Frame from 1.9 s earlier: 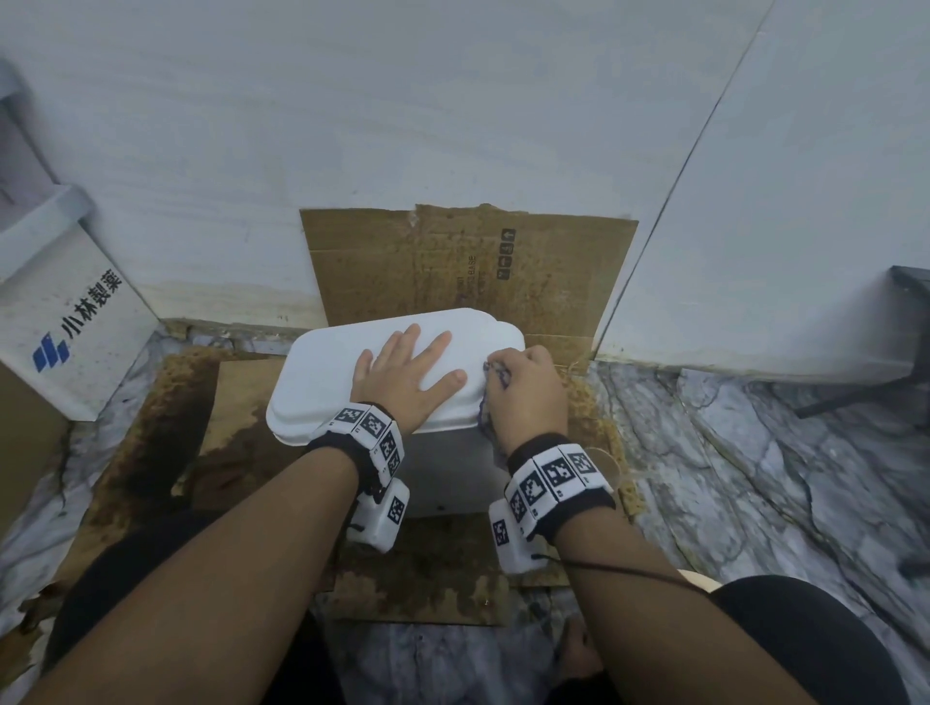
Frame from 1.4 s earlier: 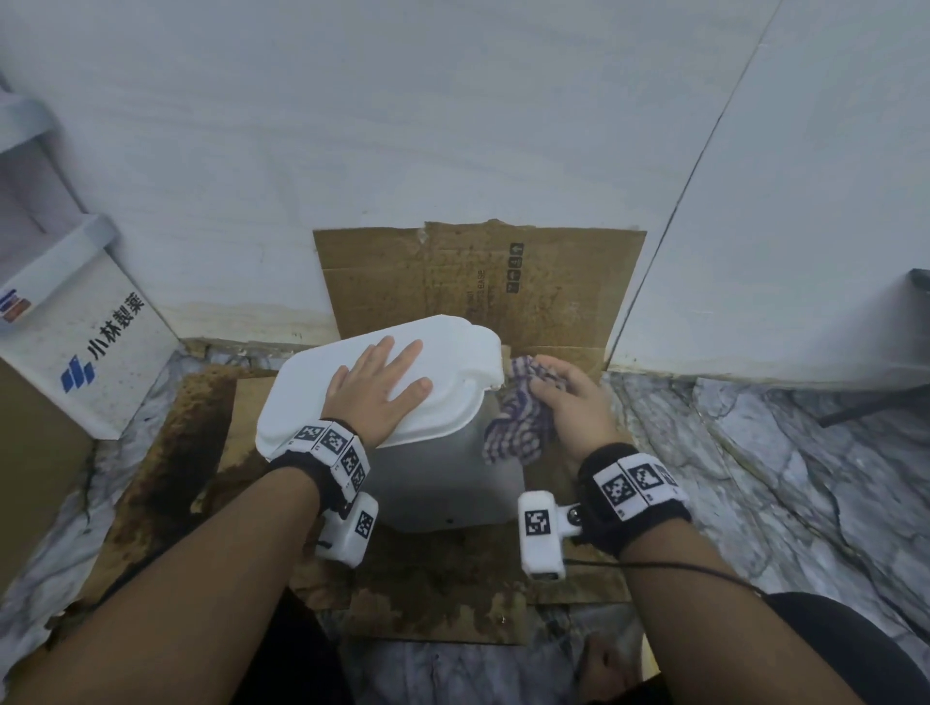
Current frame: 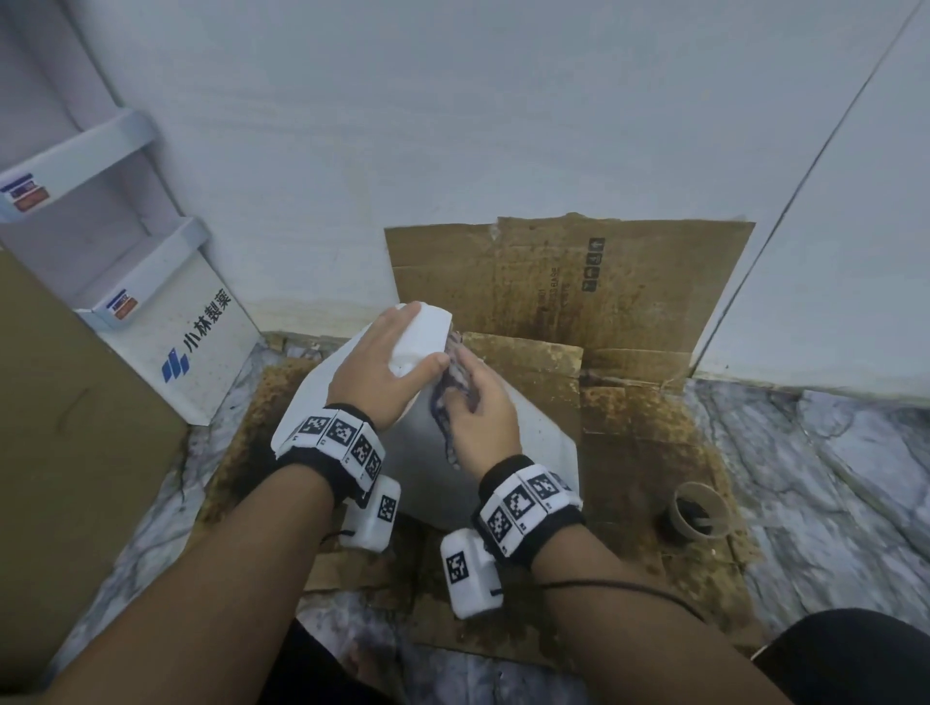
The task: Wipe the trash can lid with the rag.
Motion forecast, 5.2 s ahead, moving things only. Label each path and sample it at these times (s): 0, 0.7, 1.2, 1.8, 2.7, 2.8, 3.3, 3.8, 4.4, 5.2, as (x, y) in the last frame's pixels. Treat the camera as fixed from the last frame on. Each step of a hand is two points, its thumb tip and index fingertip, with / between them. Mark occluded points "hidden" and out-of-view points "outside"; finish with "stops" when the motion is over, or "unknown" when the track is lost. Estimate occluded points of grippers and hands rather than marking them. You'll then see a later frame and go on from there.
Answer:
white lidded trash can: (421, 424) (424, 415) (427, 414) (410, 422) (420, 414) (421, 412) (438, 408) (445, 408) (404, 420) (408, 429)
checkered rag: (452, 390) (501, 410) (553, 441) (418, 388) (452, 361) (470, 370) (534, 410) (508, 438) (448, 321) (512, 382)
left hand: (438, 351)/(415, 301) (397, 340)/(376, 297) (378, 338)/(362, 297) (396, 350)/(379, 305) (401, 354)/(384, 307) (396, 352)/(381, 306) (385, 336)/(373, 297) (395, 331)/(379, 296) (407, 345)/(413, 329) (420, 365)/(401, 325)
right hand: (452, 384)/(455, 343) (480, 434)/(497, 409) (549, 459)/(556, 455) (424, 370)/(429, 334) (454, 364)/(459, 345) (470, 375)/(476, 359) (528, 413)/(540, 400) (485, 451)/(503, 421) (447, 305)/(427, 304) (521, 334)/(507, 344)

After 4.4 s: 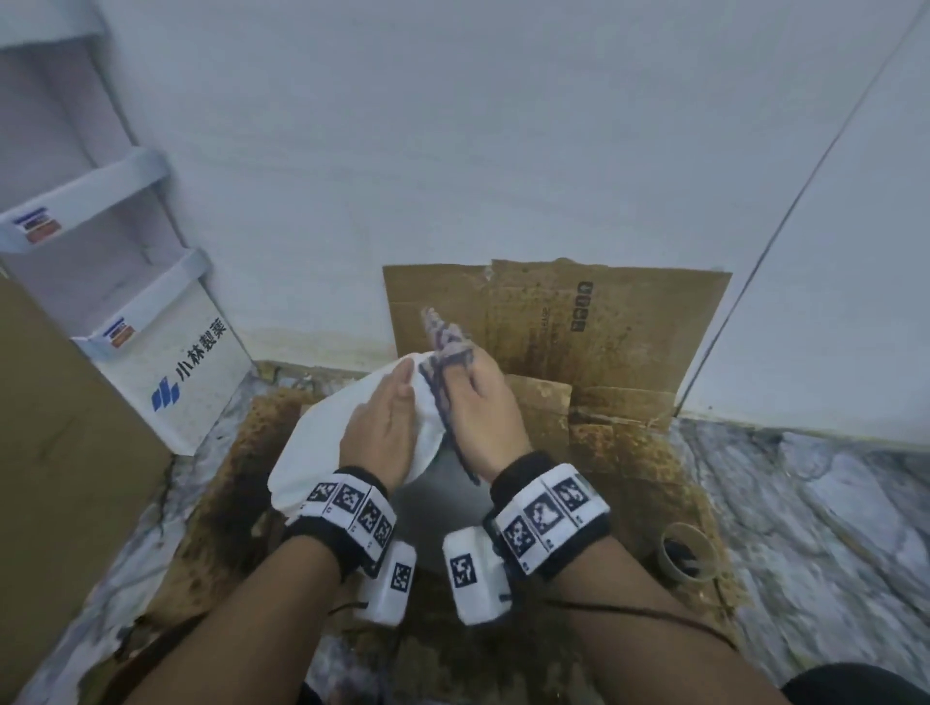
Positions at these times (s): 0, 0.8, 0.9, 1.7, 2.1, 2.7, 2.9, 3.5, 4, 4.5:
white lidded trash can: (400, 458) (403, 467) (406, 469) (457, 466) (474, 472) (536, 482) (538, 478) (534, 486) (517, 486) (533, 489)
checkered rag: (446, 363) (505, 422) (490, 439) (562, 525) (624, 487) (691, 455) (694, 453) (609, 423) (538, 408) (646, 410)
left hand: (406, 384)/(410, 368) (419, 405)/(399, 364) (425, 407)/(400, 361) (407, 387)/(384, 352) (509, 400)/(472, 362) (674, 486)/(652, 426) (681, 470)/(661, 415) (480, 495)/(451, 437) (457, 506)/(438, 430) (456, 503)/(447, 431)
right hand: (446, 349)/(427, 346) (515, 375)/(501, 384) (494, 420)/(487, 400) (572, 544)/(550, 526) (635, 466)/(625, 441) (682, 462)/(673, 434) (691, 461)/(683, 434) (606, 441)/(621, 410) (526, 415)/(519, 386) (668, 388)/(662, 373)

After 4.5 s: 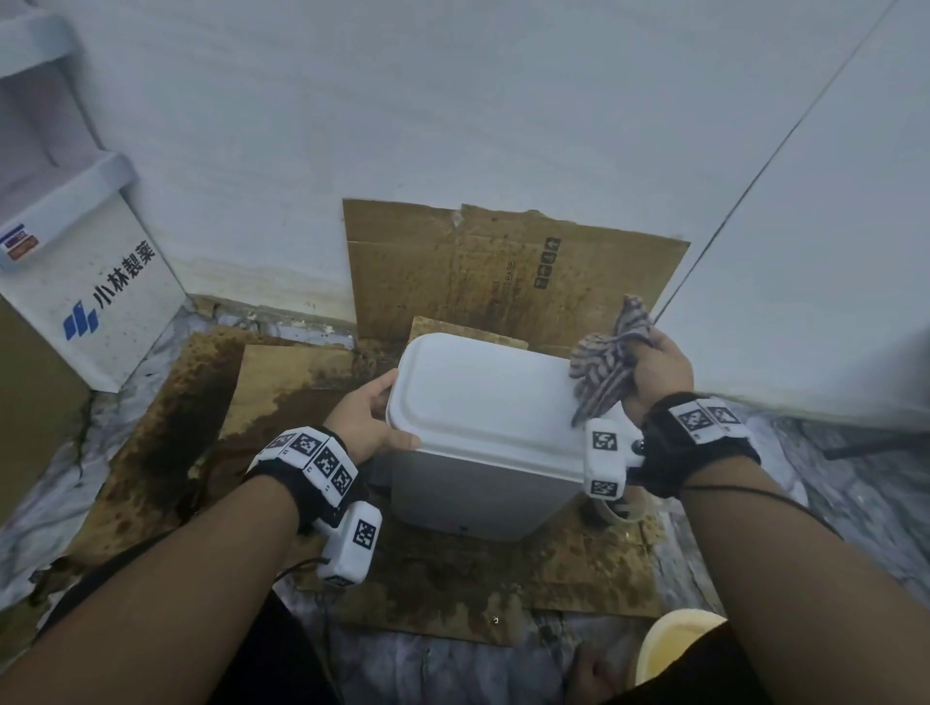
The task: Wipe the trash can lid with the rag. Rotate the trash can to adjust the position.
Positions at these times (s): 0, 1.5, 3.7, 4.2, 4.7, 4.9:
white lidded trash can: (494, 433) (514, 435) (505, 446) stops
checkered rag: (606, 363) (393, 394) hidden hidden hidden hidden
left hand: (417, 444)/(411, 373) (403, 454)/(414, 398) unknown
right hand: (629, 343)/(625, 328) (403, 432)/(400, 406) unknown

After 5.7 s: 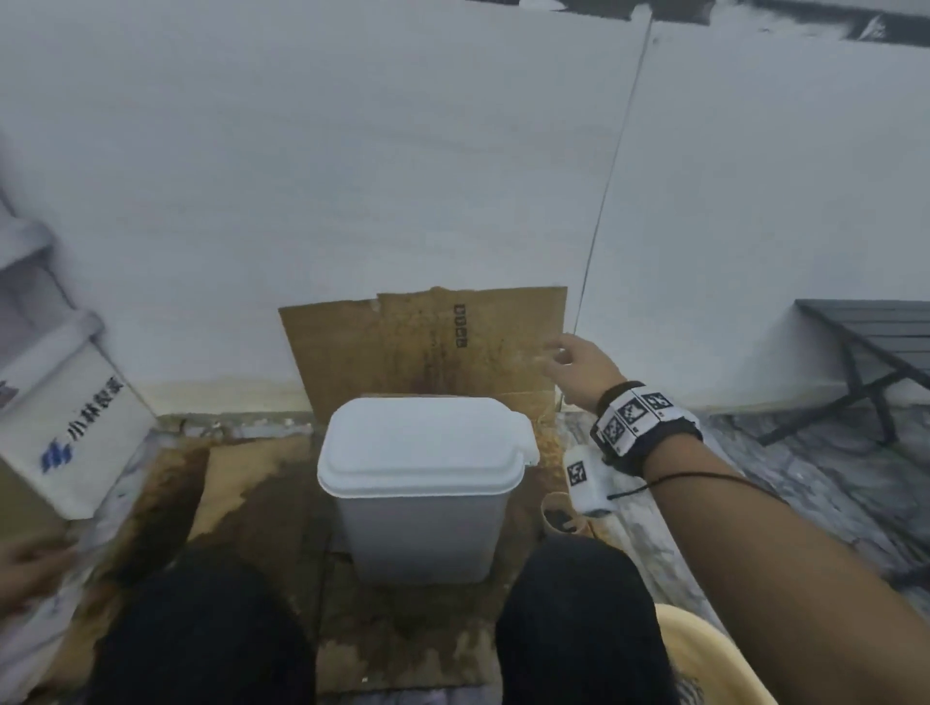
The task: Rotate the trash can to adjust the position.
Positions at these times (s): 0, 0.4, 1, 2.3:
white lidded trash can: (424, 487) (424, 487) (418, 468) (427, 443)

